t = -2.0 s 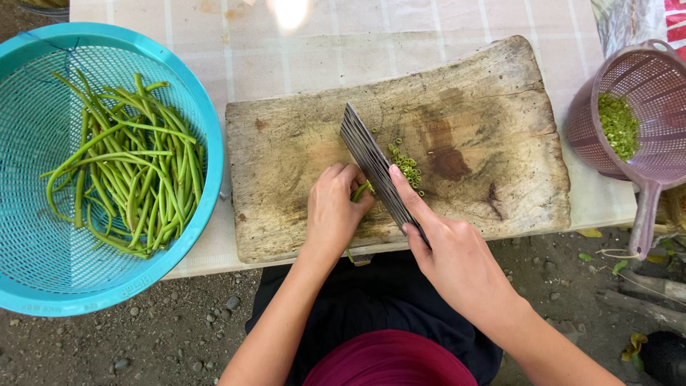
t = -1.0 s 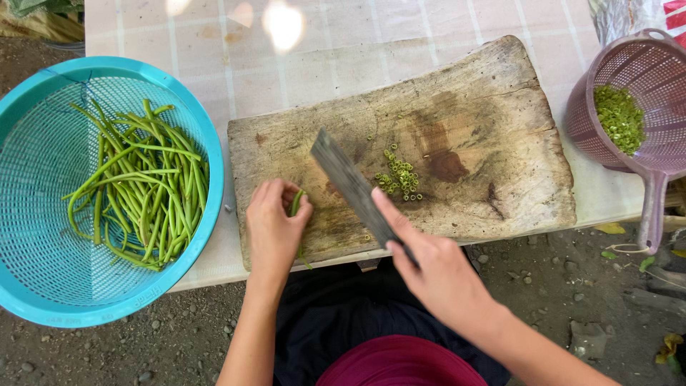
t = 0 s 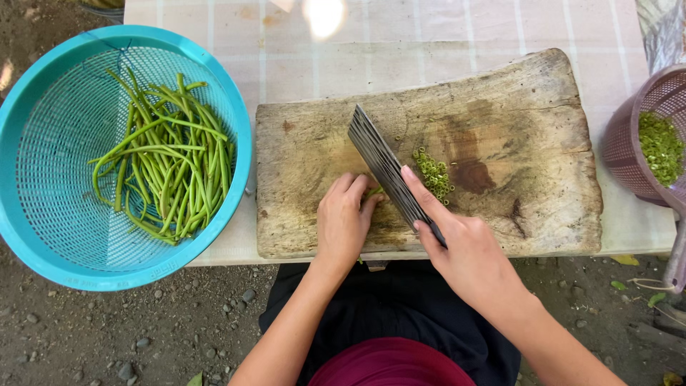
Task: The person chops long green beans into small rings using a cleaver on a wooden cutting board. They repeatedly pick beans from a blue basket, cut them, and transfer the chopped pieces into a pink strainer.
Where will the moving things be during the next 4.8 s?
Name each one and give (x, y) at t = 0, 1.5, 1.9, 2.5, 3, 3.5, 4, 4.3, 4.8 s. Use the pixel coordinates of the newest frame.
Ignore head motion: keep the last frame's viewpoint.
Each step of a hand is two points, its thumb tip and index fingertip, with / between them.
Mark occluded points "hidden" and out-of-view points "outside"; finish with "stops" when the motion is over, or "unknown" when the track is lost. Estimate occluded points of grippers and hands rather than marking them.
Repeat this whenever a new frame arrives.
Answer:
cleaver with striped blade: (390, 174) (384, 175) (375, 175) (369, 174) (365, 169) (365, 169) (361, 167) (362, 169) (427, 153)
small bunch of cut green beans: (373, 194) (366, 196) (364, 197) (363, 198) (364, 197) (364, 199) (365, 198) (365, 201) (354, 197)
pile of chopped bean rings: (432, 175) (432, 175) (432, 175) (432, 175) (432, 175) (432, 175) (432, 175) (432, 175) (410, 176)
left hand: (379, 196)/(370, 187) (367, 203)/(359, 196) (367, 205)/(358, 195) (367, 208)/(359, 196) (366, 204)/(357, 194) (369, 205)/(359, 194) (367, 205)/(359, 195) (368, 205)/(360, 196) (362, 194)/(354, 186)
right hand: (416, 226)/(408, 165) (416, 235)/(407, 173) (402, 230)/(392, 171) (400, 234)/(389, 176) (400, 230)/(386, 173) (402, 228)/(388, 171) (402, 233)/(381, 174) (403, 235)/(381, 175) (450, 214)/(453, 152)

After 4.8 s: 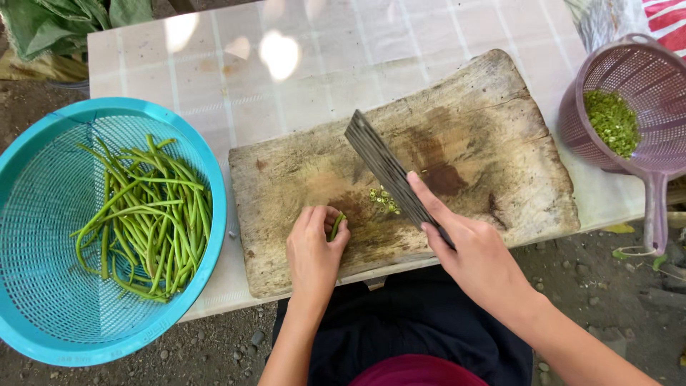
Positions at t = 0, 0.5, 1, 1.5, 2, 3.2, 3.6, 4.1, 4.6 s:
cleaver with striped blade: (393, 177) (355, 200) (346, 199) (342, 200) (339, 209) (332, 204) (327, 206) stops
small bunch of cut green beans: (337, 226) (348, 216) (342, 219) (339, 224) (336, 226) (338, 227) (336, 230) stops
pile of chopped bean rings: (386, 199) (405, 199) stops
right hand: (425, 230)/(416, 173) (391, 250)/(370, 192) (390, 254)/(359, 196) (380, 248)/(357, 197) (380, 259)/(351, 201) (370, 253)/(346, 199) (367, 255)/(340, 203) (368, 260)/(338, 206) (366, 261)/(338, 206)

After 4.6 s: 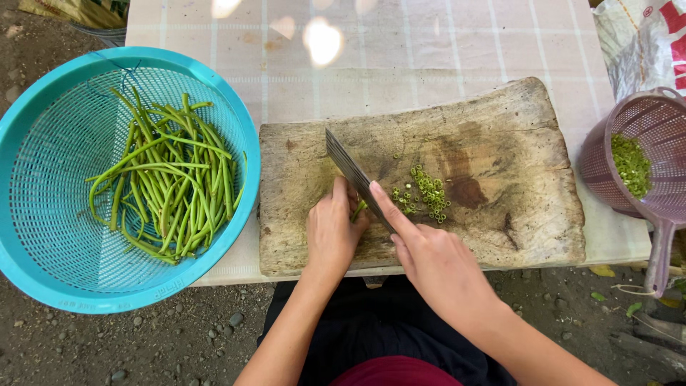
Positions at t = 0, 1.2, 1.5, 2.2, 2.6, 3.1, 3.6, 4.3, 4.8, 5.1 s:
cleaver with striped blade: (362, 186) (398, 169) (404, 168) (393, 179) (387, 180) (380, 175) (376, 179) (368, 181) stops
small bunch of cut green beans: (358, 210) (350, 213) (363, 210) (375, 206) (374, 207) (368, 210) (366, 212) stops
left hand: (366, 214)/(349, 193) (353, 214)/(345, 188) (369, 211)/(366, 179) (379, 207)/(371, 182) (378, 207)/(370, 181) (369, 216)/(357, 193) stops
right hand: (393, 243)/(376, 183) (418, 227)/(422, 170) (422, 222)/(423, 163) (421, 235)/(406, 171) (417, 235)/(404, 179) (407, 226)/(397, 171) (405, 234)/(392, 176) (402, 233)/(390, 178) (401, 235)/(388, 175) (401, 240)/(386, 182)

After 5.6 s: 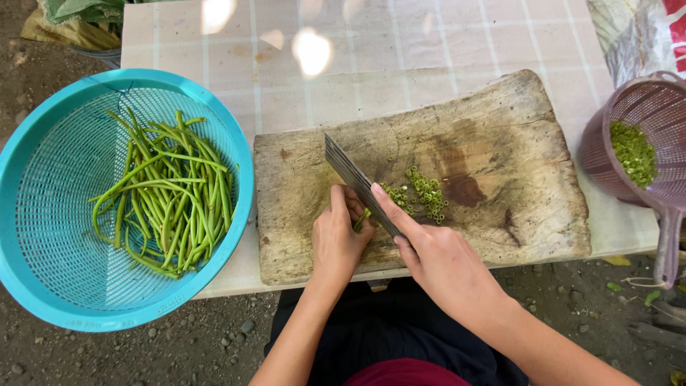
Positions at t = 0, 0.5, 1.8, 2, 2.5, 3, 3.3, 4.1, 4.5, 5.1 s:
cleaver with striped blade: (363, 188) (361, 187) (374, 184) (373, 189) (369, 187) (363, 184) (365, 184) (357, 181) (358, 183) (442, 174)
small bunch of cut green beans: (361, 219) (359, 222) (362, 212) (362, 212) (361, 213) (366, 207) (366, 208) (367, 211) (367, 214) (329, 217)
left hand: (367, 222)/(351, 197) (367, 221)/(351, 197) (367, 216)/(360, 209) (366, 218)/(360, 207) (363, 217)/(359, 206) (364, 215)/(359, 205) (365, 216)/(359, 206) (368, 218)/(355, 202) (367, 221)/(353, 203) (338, 224)/(322, 212)
right hand: (395, 245)/(374, 183) (392, 245)/(372, 186) (409, 239)/(393, 180) (407, 243)/(385, 182) (401, 244)/(380, 182) (398, 239)/(376, 179) (400, 242)/(380, 182) (392, 235)/(375, 177) (396, 241)/(377, 181) (454, 234)/(474, 172)

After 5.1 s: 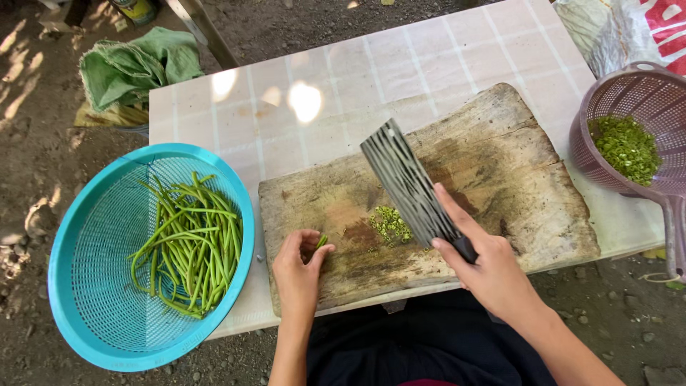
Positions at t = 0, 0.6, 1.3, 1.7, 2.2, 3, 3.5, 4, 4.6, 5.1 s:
cleaver with striped blade: (413, 191) (408, 227) (502, 224) (493, 205) (402, 213) (664, 107) outside outside (458, 160) (418, 142)
pile of chopped bean rings: (391, 223) (391, 223) (391, 223) (391, 223) (485, 189) (663, 123) hidden hidden hidden hidden
left hand: (332, 247)/(315, 238) (380, 247)/(379, 222) (395, 184)/(395, 149) (405, 236)/(365, 190) (416, 196)/(368, 172) (665, 70)/(653, 37) (654, 75)/(630, 54) (645, 81)/(646, 49) (383, 184)/(388, 172) (383, 209)/(382, 201)
right hand: (433, 245)/(442, 185) (459, 279)/(463, 255) (570, 267)/(558, 236) (526, 249)/(527, 214) (420, 258)/(422, 224) (679, 146)/outside outside outside (485, 213)/(482, 183) (434, 191)/(434, 165)

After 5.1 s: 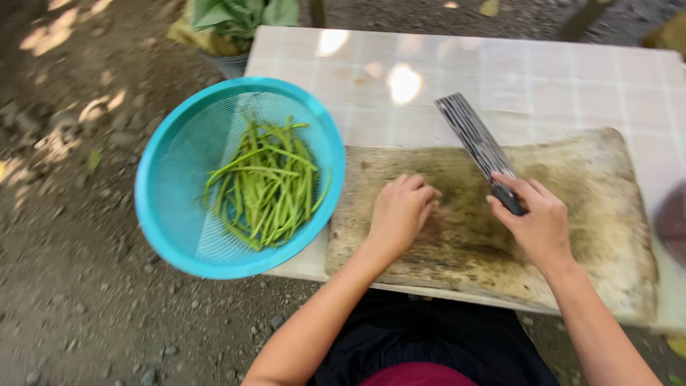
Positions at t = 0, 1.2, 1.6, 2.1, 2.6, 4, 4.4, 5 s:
cleaver with striped blade: (479, 147) (482, 182) (435, 173) (370, 177) (380, 170) stops
handful of long green beans: hidden hidden hidden hidden (218, 182) (217, 173) (132, 209) (189, 222)
left hand: (434, 204)/(435, 196) (451, 144)/(451, 138) (342, 221)/(344, 211) (178, 237)/(177, 228) (216, 208)/(209, 185) (217, 177)/(217, 176) (117, 205)/(127, 181) (167, 209)/(187, 195)
right hand: (488, 198)/(495, 172) (524, 251)/(533, 222) (465, 226)/(464, 200) (344, 192)/(337, 177) (240, 182)/(227, 169) (235, 161)/(216, 154) (243, 219)/(234, 215) (204, 206)/(190, 200)

